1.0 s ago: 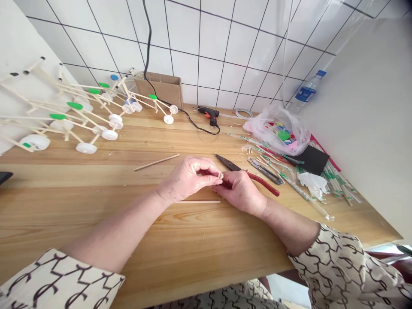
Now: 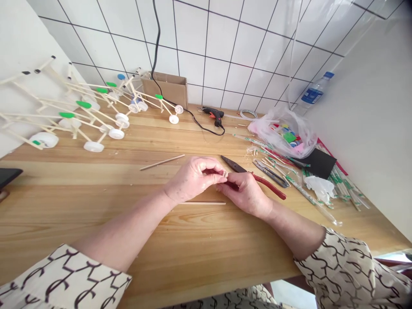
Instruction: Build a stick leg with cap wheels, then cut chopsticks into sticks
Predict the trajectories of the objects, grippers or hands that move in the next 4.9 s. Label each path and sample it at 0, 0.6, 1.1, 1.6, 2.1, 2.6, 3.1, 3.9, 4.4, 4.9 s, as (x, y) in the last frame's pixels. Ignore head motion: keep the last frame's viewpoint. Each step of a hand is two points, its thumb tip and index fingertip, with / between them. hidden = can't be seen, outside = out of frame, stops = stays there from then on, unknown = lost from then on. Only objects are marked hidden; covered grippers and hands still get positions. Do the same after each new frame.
short wooden stick: (225, 178) (222, 176) (224, 178) (218, 175) (213, 176) (218, 176) (232, 181) (247, 177) (246, 177) (240, 180)
short wooden stick: (227, 178) (224, 176) (226, 178) (219, 175) (214, 177) (220, 177) (235, 181) (250, 178) (249, 178) (242, 182)
left hand: (226, 178)/(224, 182) (225, 178)/(224, 178) (228, 178)/(226, 181) (223, 168)/(221, 173) (222, 168)/(218, 171) (228, 168)/(222, 170) (239, 176)/(237, 178) (240, 194)/(237, 191) (239, 192)/(236, 191) (236, 196)/(234, 194)
right hand: (219, 187)/(226, 195) (216, 185)/(221, 194) (217, 187)/(220, 194) (260, 161)/(259, 168) (277, 173)/(275, 176) (237, 182)/(235, 181) (227, 188)/(229, 199) (246, 181)/(241, 187) (243, 184)/(240, 192) (233, 190)/(237, 203)

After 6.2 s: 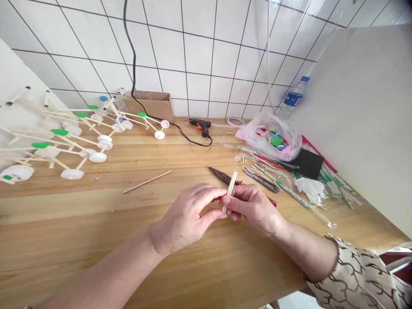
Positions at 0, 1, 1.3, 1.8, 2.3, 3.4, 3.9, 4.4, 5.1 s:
short wooden stick: (229, 192) (226, 192) (221, 197) (219, 198) (208, 198) (214, 198) (219, 195) (219, 195) (210, 193)
short wooden stick: (230, 193) (228, 195) (224, 197) (221, 199) (211, 198) (216, 199) (221, 195) (222, 196) (213, 200)
left hand: (225, 212)/(230, 196) (221, 203)/(226, 195) (226, 197)/(224, 202) (222, 197)/(221, 202) (216, 187)/(213, 194) (219, 192)/(218, 199) (221, 196)/(222, 200) (219, 197)/(221, 202) (214, 189)/(214, 193)
right hand: (222, 200)/(218, 205) (219, 205)/(227, 217) (214, 215)/(222, 224) (209, 219)/(214, 224) (210, 211)/(214, 223) (207, 221)/(216, 226) (205, 220)/(218, 229) (206, 222)/(214, 230) (212, 213)/(211, 217)

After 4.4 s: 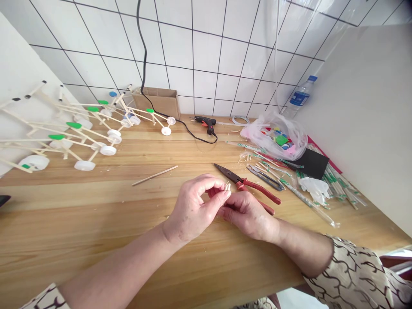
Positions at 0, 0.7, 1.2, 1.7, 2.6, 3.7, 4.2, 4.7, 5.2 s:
short wooden stick: (226, 190) (217, 187) (202, 183) (199, 185) (189, 187) stops
short wooden stick: (228, 191) (219, 195) hidden hidden (223, 201) (230, 191) (230, 191) (230, 191) (225, 196)
long wooden chopstick: (155, 176) (155, 176) (155, 176) (155, 176) (155, 176) (206, 213) (211, 214) (213, 203) (219, 187)
long wooden chopstick: (209, 214) (209, 214) (209, 214) (209, 214) (209, 214) (209, 214) (211, 216) (212, 206) (220, 190)
left hand: (226, 191)/(227, 196) (221, 184)/(221, 188) (201, 183)/(202, 191) (203, 182)/(201, 187) (196, 171)/(195, 173) (205, 212)/(204, 222) (204, 211)/(202, 221) (204, 203)/(204, 212) (218, 186)/(218, 194)
right hand: (213, 214)/(219, 223) (217, 207)/(216, 211) (222, 205)/(217, 211) (222, 205)/(218, 212) (220, 203)/(224, 211) (226, 192)/(231, 198) (226, 192)/(231, 198) (226, 191)/(231, 198) (221, 196)/(225, 204)

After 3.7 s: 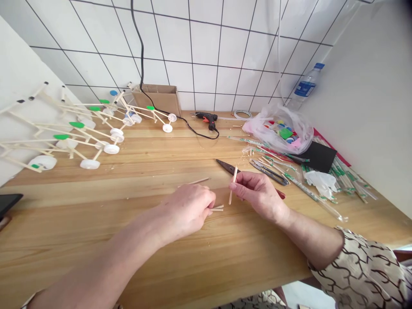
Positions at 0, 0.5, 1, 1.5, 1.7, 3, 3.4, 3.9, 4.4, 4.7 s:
long wooden chopstick: (209, 209) (214, 209) (215, 198) (221, 182) (221, 184) (226, 184) (227, 185) (229, 187) (226, 184) (226, 184)
long wooden chopstick: (212, 210) (214, 211) (215, 201) (222, 185) (223, 187) (229, 187) (232, 187) (236, 187) (231, 184) (233, 184)
left hand: (208, 208)/(208, 217) (207, 206)/(206, 216) (207, 198)/(207, 208) (221, 182)/(220, 189) (224, 182)/(224, 192) (227, 186)/(227, 193) (229, 186)/(230, 193) (226, 189)/(229, 193) (225, 184)/(225, 192) (227, 185)/(226, 193)
right hand: (228, 187)/(234, 193) (229, 187)/(234, 193) (228, 186)/(234, 193) (224, 191)/(228, 199) (224, 192)/(226, 200) (227, 194)/(230, 200) (228, 194)/(231, 201) (232, 199)/(230, 198) (227, 196)/(227, 198) (230, 188)/(232, 198)

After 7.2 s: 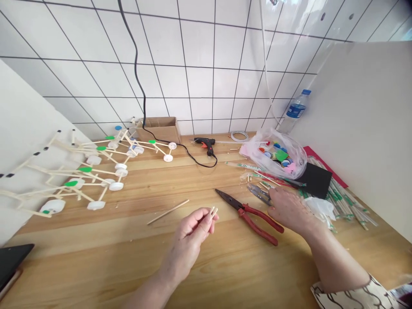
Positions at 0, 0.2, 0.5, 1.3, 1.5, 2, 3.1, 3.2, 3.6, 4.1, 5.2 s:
short wooden stick: (214, 213) (214, 214) (216, 215) (218, 218) (217, 217) (220, 224) (222, 230) (224, 229) (222, 227) (222, 224) hidden
long wooden chopstick: (210, 213) (211, 213) (212, 215) (215, 218) (214, 217) (217, 223) (220, 228) (221, 228) (220, 226) (219, 223) (205, 240)
metal thread snips: (260, 194) (258, 202) (256, 194) (246, 213) (243, 216) (237, 226) (237, 228) (237, 227) (237, 228) (251, 199) (255, 204)
left hand: (214, 214)/(216, 226) (214, 215)/(215, 230) (215, 217)/(218, 226) (216, 220)/(218, 235) (214, 220)/(219, 232) (217, 226)/(220, 240) (219, 231)/(223, 245) (219, 232)/(223, 246) (219, 231)/(221, 246) (218, 227)/(223, 240) (217, 250)/(225, 250)
right hand: (274, 205)/(270, 202) (272, 204)/(267, 204) (266, 203)/(258, 205) (250, 211)/(244, 223) (246, 216)/(238, 221) (239, 229)/(235, 235) (240, 232)/(235, 238) (241, 231)/(236, 242) (240, 233)/(234, 237) (250, 204)/(245, 206) (235, 241)/(238, 253)

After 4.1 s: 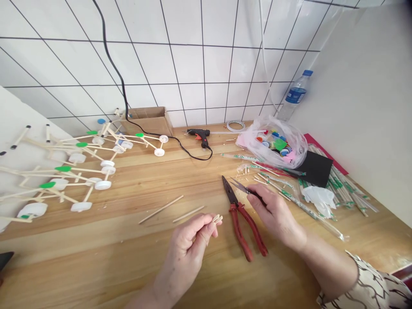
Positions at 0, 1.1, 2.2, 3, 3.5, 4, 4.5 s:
short wooden stick: (218, 221) hidden (224, 221) (229, 235) (230, 238) (231, 236) (233, 223)
long wooden chopstick: (214, 220) (201, 236) (222, 230) (223, 237) (225, 233) (227, 229) (229, 225)
left hand: (214, 224)/(219, 236) (213, 246)/(223, 245) (224, 235)/(230, 244) (216, 238)/(230, 248) (219, 237)/(231, 247) (223, 238)/(229, 252) (230, 241)/(233, 252)
right hand: (248, 198)/(243, 199) (233, 236)/(236, 248) (224, 240)/(222, 232) (225, 239)/(227, 245) (223, 243)/(226, 248) (225, 244)/(228, 252) (223, 235)/(232, 245)

